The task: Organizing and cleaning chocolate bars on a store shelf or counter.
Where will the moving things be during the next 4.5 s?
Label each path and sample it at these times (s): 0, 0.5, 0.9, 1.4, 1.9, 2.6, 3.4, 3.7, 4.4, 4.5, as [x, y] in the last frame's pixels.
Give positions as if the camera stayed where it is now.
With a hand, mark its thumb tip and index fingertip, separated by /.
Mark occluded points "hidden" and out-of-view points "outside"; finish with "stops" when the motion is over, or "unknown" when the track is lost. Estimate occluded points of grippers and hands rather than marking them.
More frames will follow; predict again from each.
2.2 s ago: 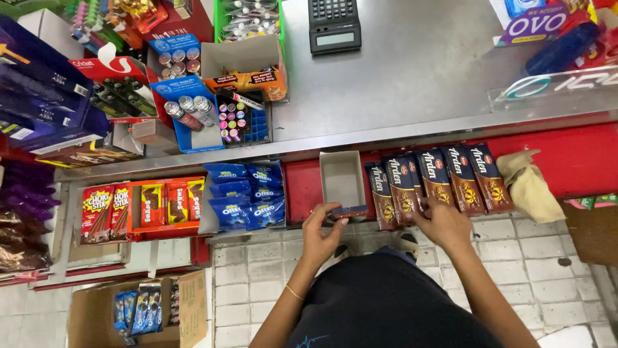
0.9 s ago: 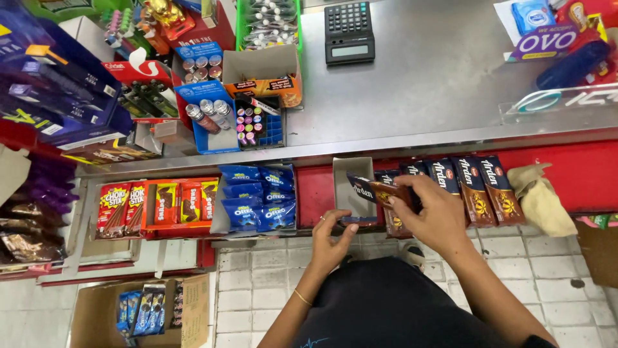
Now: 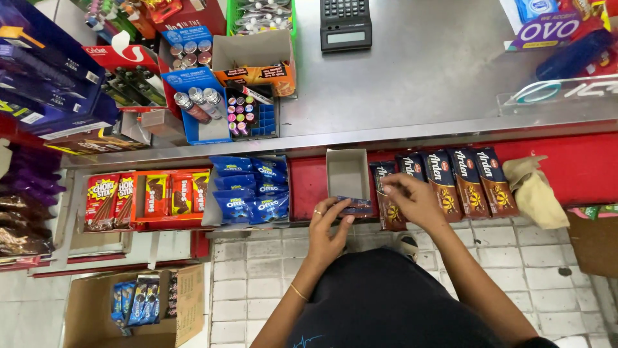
Arden chocolate bar, navy and brown: [357, 212] [361, 213] [360, 213] [353, 210] [349, 201] [354, 212] [358, 208] stops
Arden chocolate bar, navy and brown: [353, 203] [357, 204] [356, 205] [355, 201] [349, 190] [349, 192] [354, 193] stops
Arden chocolate bar, navy and brown: [387, 197] [387, 197] [387, 197] [387, 197] [387, 197] [387, 197] [387, 197] [387, 197] [404, 196] [405, 194]
right hand: [384, 193]/[381, 185] [406, 238]/[405, 244] [400, 240]/[407, 250] [365, 207]/[360, 194] [361, 195]/[356, 188] [361, 192]/[358, 191] [365, 188]/[362, 179] [412, 219]/[411, 221] [400, 225]/[403, 227] [402, 224]/[408, 224]

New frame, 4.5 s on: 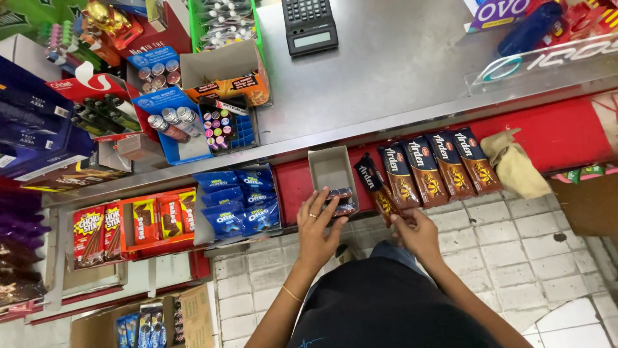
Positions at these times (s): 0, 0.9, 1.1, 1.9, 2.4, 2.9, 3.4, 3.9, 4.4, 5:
Arden chocolate bar, navy and brown: [345, 210] [346, 210] [345, 209] [344, 209] [337, 207] [336, 204] [334, 203] [336, 201] [332, 201] [336, 205]
Arden chocolate bar, navy and brown: [376, 189] [353, 189] [334, 194] [332, 184] [348, 191] [363, 181] [369, 176] [373, 178] [353, 165] [327, 156]
Arden chocolate bar, navy and brown: [399, 177] [399, 177] [399, 177] [399, 177] [399, 177] [399, 177] [395, 180] [391, 180] [378, 193] [378, 197]
left hand: [349, 217]/[340, 197] [349, 221]/[342, 198] [347, 220]/[340, 197] [348, 221]/[338, 195] [346, 214]/[336, 194] [345, 210]/[332, 189] [344, 205]/[330, 189] [345, 203]/[331, 186] [344, 207]/[333, 188] [342, 213]/[336, 195]
right hand: [391, 217]/[397, 217] [388, 170]/[395, 158] [362, 178]/[364, 162] [334, 179]/[331, 173] [332, 191]/[330, 188] [404, 160]/[400, 156] [397, 217]/[391, 208] [391, 215]/[375, 203] [389, 234]/[378, 218] [393, 229]/[395, 232]

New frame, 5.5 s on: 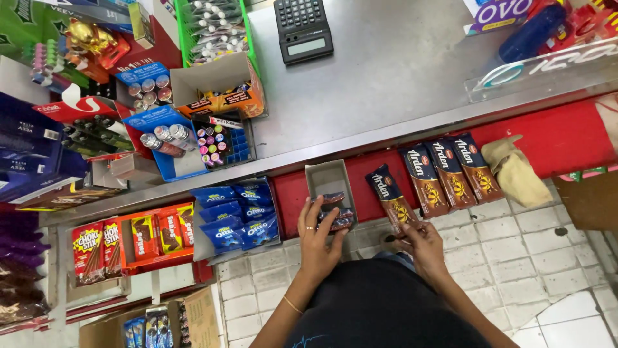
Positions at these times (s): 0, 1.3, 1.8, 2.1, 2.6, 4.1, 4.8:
Arden chocolate bar, navy and brown: [338, 213] [345, 217] [349, 218] [351, 218] [348, 216] [344, 220] [344, 220]
Arden chocolate bar, navy and brown: [330, 199] [336, 204] [336, 207] [339, 208] [339, 205] [343, 211] [343, 211]
Arden chocolate bar, navy and brown: [392, 200] [333, 183] [326, 188] [328, 192] [329, 192] [336, 191] [339, 195]
left hand: [347, 229]/[339, 209] [348, 230]/[342, 210] [350, 230]/[341, 209] [351, 230]/[339, 208] [349, 226]/[333, 205] [337, 228]/[318, 207] [337, 204]/[330, 192]
right hand: [406, 223]/[413, 225] [332, 189]/[329, 177] [327, 192]/[323, 183] [333, 195]/[329, 188] [334, 196]/[331, 190] [459, 195]/[459, 205] [486, 193]/[488, 190]

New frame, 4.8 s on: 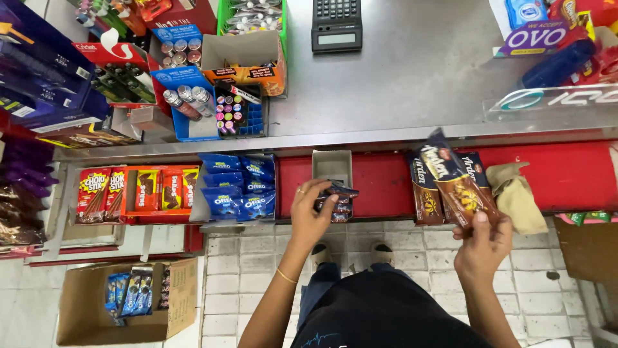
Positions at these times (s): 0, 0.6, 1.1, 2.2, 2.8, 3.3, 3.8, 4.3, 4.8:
Arden chocolate bar, navy and brown: [458, 186] [380, 171] [432, 171] [458, 195] [392, 175] [348, 180] [330, 181] [330, 181] [337, 180]
left hand: [335, 198]/[330, 186] [338, 195]/[340, 188] [328, 184]/[331, 182] [324, 189]/[326, 185] [325, 199]/[325, 194] [325, 198]/[325, 193] [325, 196]/[324, 191] stops
right hand: [482, 215]/[485, 213] [398, 174]/[403, 171] [466, 183]/[466, 192] [469, 222]/[470, 228] [409, 200]/[418, 183] [357, 191]/[356, 175] [329, 187]/[329, 178] [332, 184]/[331, 179] [408, 187]/[406, 180]

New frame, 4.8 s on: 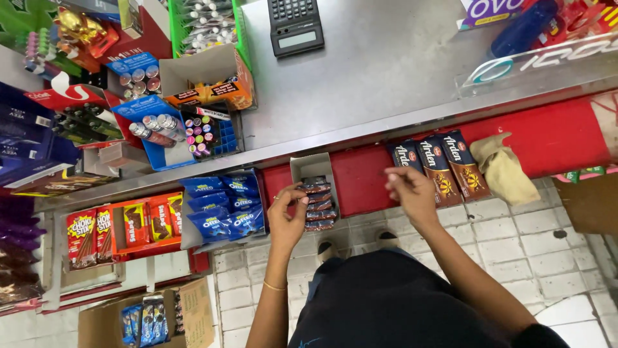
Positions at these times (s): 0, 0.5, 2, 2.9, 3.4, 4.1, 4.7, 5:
Arden chocolate bar, navy and brown: [409, 168] [409, 168] [367, 175] [312, 169] [306, 173] [305, 181] [310, 178] [314, 174]
left hand: [306, 199]/[307, 196] [310, 189]/[302, 200] [308, 195]/[304, 186] [304, 195]/[303, 186] [300, 190]/[302, 186] [309, 190]/[280, 165] [310, 187]/[303, 171] [314, 190]/[307, 172]
right hand: [391, 177]/[389, 170] [431, 203]/[429, 214] [398, 191]/[413, 176] [311, 176]/[308, 165] [303, 175]/[300, 168] [314, 180]/[305, 168] [324, 197]/[322, 186] [342, 192]/[339, 183]

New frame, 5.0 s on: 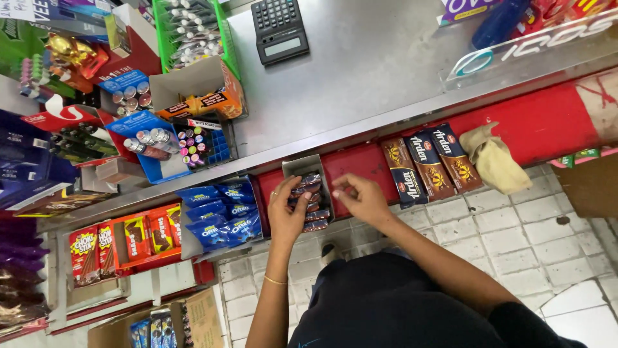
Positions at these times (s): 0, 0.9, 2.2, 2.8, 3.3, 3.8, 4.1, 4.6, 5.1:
Arden chocolate bar, navy and brown: [404, 172] [402, 172] [395, 182] [362, 138] [297, 165] [298, 176] stops
left hand: [309, 196]/[301, 178] [309, 195]/[300, 178] [308, 200]/[298, 180] [300, 197]/[300, 181] [297, 193]/[298, 182] [297, 189]/[297, 181] [295, 187]/[296, 183] [308, 197]/[280, 176] [334, 224]/[301, 189]
right hand: [338, 196]/[335, 188] [416, 196]/[419, 203] [392, 170]/[404, 160] [362, 144]/[369, 138] [308, 172]/[305, 162] [312, 173]/[305, 163] [312, 172]/[307, 169] [308, 174]/[306, 170] [307, 174]/[304, 167]

